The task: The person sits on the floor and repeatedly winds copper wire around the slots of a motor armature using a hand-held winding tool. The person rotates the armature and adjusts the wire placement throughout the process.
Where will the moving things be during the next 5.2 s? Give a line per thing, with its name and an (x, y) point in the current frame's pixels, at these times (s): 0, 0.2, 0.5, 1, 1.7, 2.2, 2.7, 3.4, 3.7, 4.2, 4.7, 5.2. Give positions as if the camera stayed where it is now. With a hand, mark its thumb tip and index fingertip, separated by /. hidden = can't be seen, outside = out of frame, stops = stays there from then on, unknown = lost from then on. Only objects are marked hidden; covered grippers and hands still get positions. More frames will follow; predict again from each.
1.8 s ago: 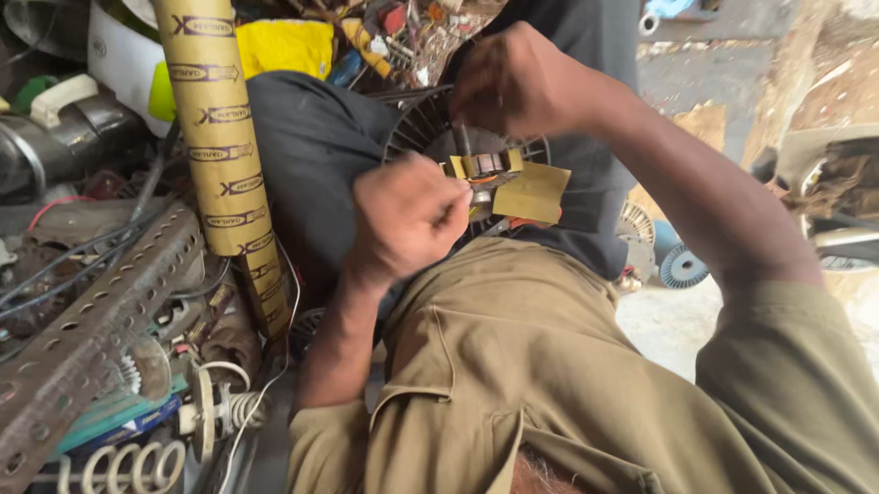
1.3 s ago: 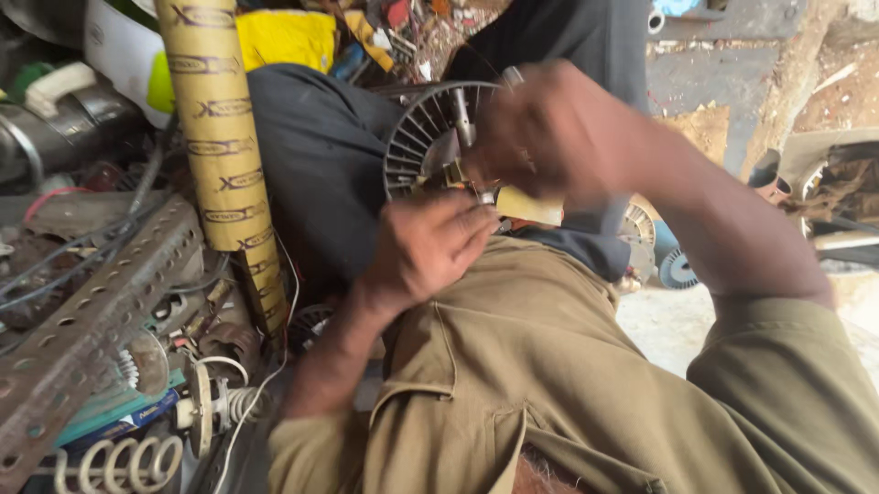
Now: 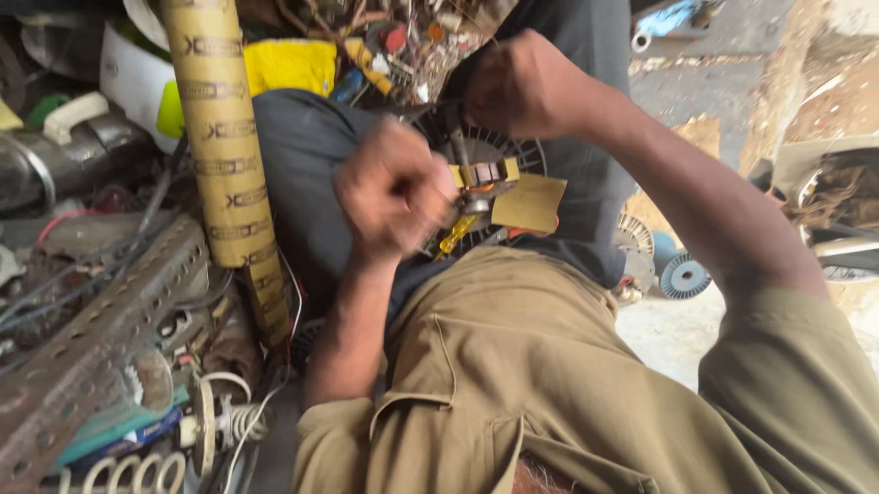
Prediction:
motor armature with shaft: (482, 176) (461, 186) (466, 177) (466, 177) (454, 183) (454, 183) (463, 177) (490, 148) (487, 154) (478, 161) stops
yellow-handled screwdriver: (455, 235) (455, 235) (455, 235) (449, 227) (431, 275) (438, 264) (457, 267) (475, 220) stops
thin copper wire: (442, 117) (536, 151) (466, 165) (481, 62) (468, 80) (468, 80) (468, 80) (468, 80) (475, 62) (497, 102) (470, 156) (490, 154)
left hand: (434, 181)/(427, 179) (504, 149)/(486, 133) (477, 215)/(464, 214) (454, 245)/(442, 239) (462, 262)/(451, 268) (471, 248)/(456, 258) (480, 260)/(467, 260) (479, 176)/(472, 154) (479, 170)/(470, 157) (493, 130)/(472, 118) (473, 212)/(464, 201) (484, 200)/(473, 193)
right hand: (479, 113)/(477, 103) (527, 167)/(515, 171) (473, 154)/(460, 144) (522, 63)/(520, 70) (476, 207)/(456, 171) (476, 212)/(454, 173) (479, 204)/(460, 166) (512, 149)/(495, 145) (516, 150)/(503, 140) (513, 107)/(523, 98) (474, 124)/(469, 114) (497, 219)/(483, 209)

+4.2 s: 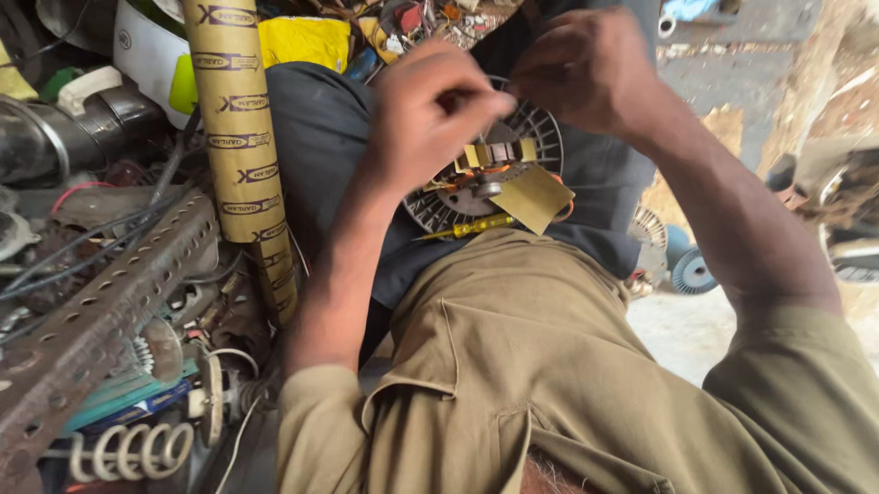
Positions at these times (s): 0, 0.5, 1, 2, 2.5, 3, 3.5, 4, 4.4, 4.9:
motor armature with shaft: (492, 156) (492, 156) (492, 156) (461, 169) (483, 163) (497, 156) (497, 156) (497, 156) (493, 163) (479, 165)
thin copper wire: (505, 93) (476, 148) (496, 147) (535, 145) (523, 105) (477, 108) (456, 114) (476, 173) (499, 187) (539, 138)
left hand: (499, 124)/(479, 111) (476, 208)/(467, 197) (488, 196)/(477, 188) (516, 120)/(494, 107) (529, 111)/(504, 103) (490, 130)/(472, 130) (468, 175)/(457, 176) (481, 205)/(467, 213) (519, 125)/(510, 114) (525, 119)/(501, 101)
right hand: (521, 100)/(532, 91) (480, 117)/(475, 106) (500, 216)/(486, 206) (561, 176)/(533, 164) (530, 94)/(537, 86) (501, 99)/(505, 87) (496, 108)/(493, 96) (492, 156)/(481, 144) (543, 211)/(537, 199) (558, 143)/(546, 129)

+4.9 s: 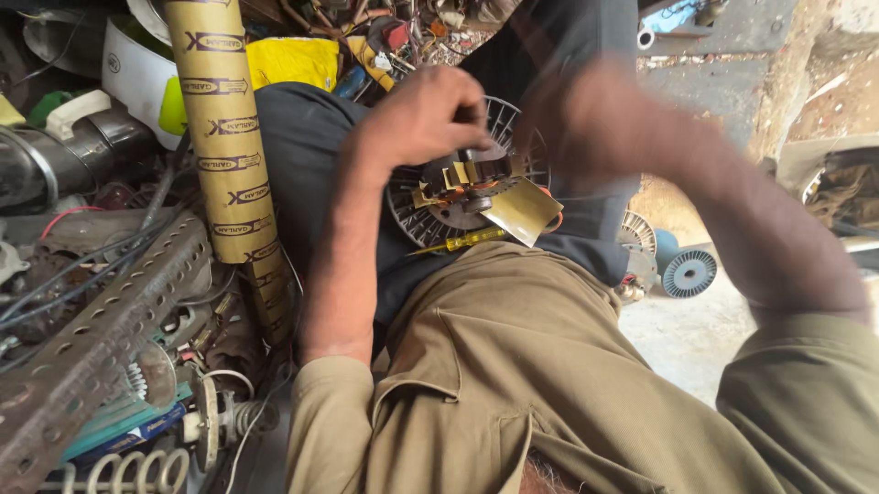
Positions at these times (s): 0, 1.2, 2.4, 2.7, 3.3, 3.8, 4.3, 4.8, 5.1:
motor armature with shaft: (467, 176) (468, 170) (466, 176) (494, 160) (494, 160) (464, 179) (494, 172) (467, 167) (488, 158)
thin copper wire: (527, 144) (532, 133) (521, 179) (461, 114) (463, 128) (500, 76) (449, 121) (519, 165) (463, 136)
left hand: (511, 129)/(487, 112) (511, 122)/(493, 106) (513, 125)/(499, 112) (480, 166)/(465, 162) (460, 182)/(446, 197) (472, 218)/(470, 210) (492, 140)/(484, 133) (498, 123)/(484, 109) (463, 190)/(445, 198)
right hand: (544, 150)/(532, 137) (538, 173)/(529, 165) (540, 198)/(531, 187) (489, 123)/(489, 112) (478, 126)/(473, 115) (503, 191)/(488, 171) (522, 248)/(510, 240) (539, 196)/(520, 175) (496, 124)/(486, 115)

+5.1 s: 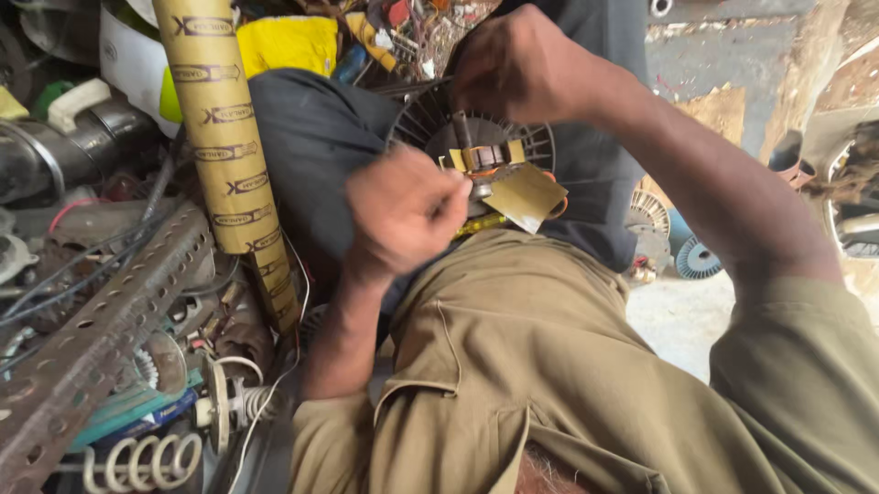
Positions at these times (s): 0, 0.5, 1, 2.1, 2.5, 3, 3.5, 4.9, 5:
motor armature with shaft: (486, 159) (457, 181) (495, 173) (481, 171) (491, 171) (491, 171) (491, 171) (470, 169) (456, 169)
thin copper wire: (460, 137) (478, 188) (430, 114) (506, 180) (469, 112) (454, 111) (468, 166) (505, 92) (519, 150)
left hand: (462, 193)/(444, 202) (456, 197)/(447, 200) (482, 129)/(477, 132) (531, 103)/(520, 94) (470, 142)/(453, 142) (466, 181)/(451, 192) (454, 198)/(446, 205) (511, 112)/(486, 105) (510, 126)/(489, 111)
right hand: (493, 123)/(483, 114) (494, 195)/(486, 180) (533, 257)/(503, 240) (540, 218)/(530, 196) (489, 100)/(495, 89) (490, 116)/(483, 103) (482, 158)/(472, 145) (519, 113)/(513, 102) (541, 177)/(517, 161)

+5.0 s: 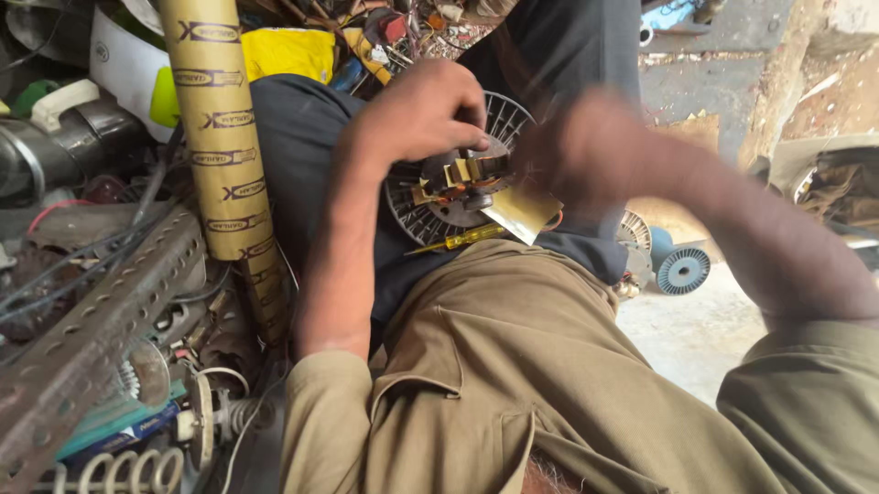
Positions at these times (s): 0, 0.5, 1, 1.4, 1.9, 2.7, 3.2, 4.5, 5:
motor armature with shaft: (466, 173) (476, 173) (490, 175) (467, 181) (500, 168) (500, 168) (500, 168) (500, 168) (465, 182)
thin copper wire: (522, 158) (511, 114) (462, 104) (484, 193) (458, 118) (460, 114) (467, 176) (457, 120) (491, 78)
left hand: (516, 134)/(497, 119) (520, 120)/(498, 108) (478, 148)/(458, 147) (471, 222)/(458, 219) (483, 146)/(476, 142) (461, 175)/(447, 186) (457, 210)/(449, 209) (458, 161)/(447, 163) (462, 202)/(456, 202)
right hand: (542, 185)/(519, 169) (534, 106)/(535, 100) (491, 106)/(497, 99) (514, 211)/(497, 189) (512, 262)/(529, 241) (484, 122)/(479, 113) (493, 174)/(474, 163) (480, 119)/(477, 103) (497, 195)/(487, 184)

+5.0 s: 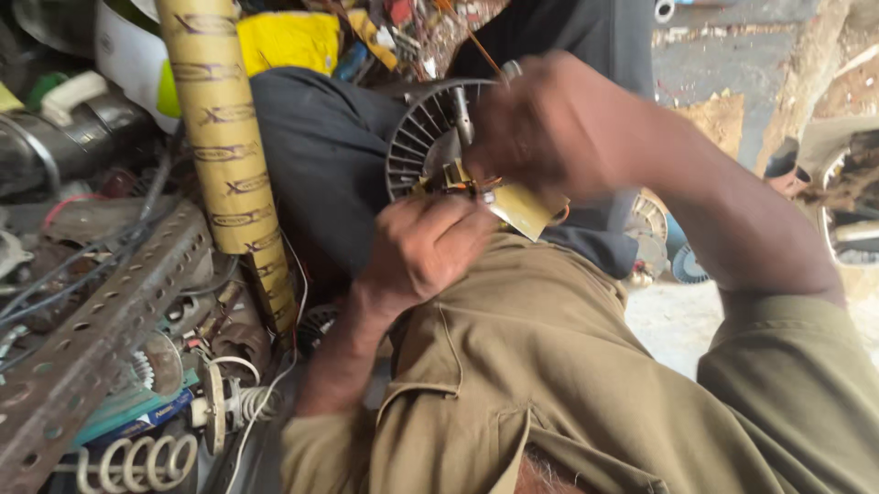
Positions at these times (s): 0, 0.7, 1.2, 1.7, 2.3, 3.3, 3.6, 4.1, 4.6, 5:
motor armature with shaft: (460, 173) (477, 164) (477, 164) (477, 164) (477, 164) (456, 173) (483, 164) stops
thin copper wire: (488, 58) (444, 111) (472, 151) hidden hidden (527, 128) (479, 143) (472, 138) (464, 132) (485, 107)
left hand: (461, 191)/(455, 192) (443, 156)/(437, 160) (471, 204)/(457, 209) (467, 198)/(463, 187) (447, 151)/(444, 154) (506, 110)/(488, 91) (466, 183)/(450, 201) (474, 219)/(472, 214) (491, 135)/(483, 125) (461, 189)/(432, 136)
right hand: (497, 185)/(486, 173) (481, 103)/(476, 88) (484, 145)/(468, 140) (502, 222)/(486, 212) (511, 212)/(498, 203) (530, 160)/(528, 148) (475, 141)/(473, 121) (511, 209)/(488, 191) (540, 231)/(496, 209) (516, 61)/(515, 58)

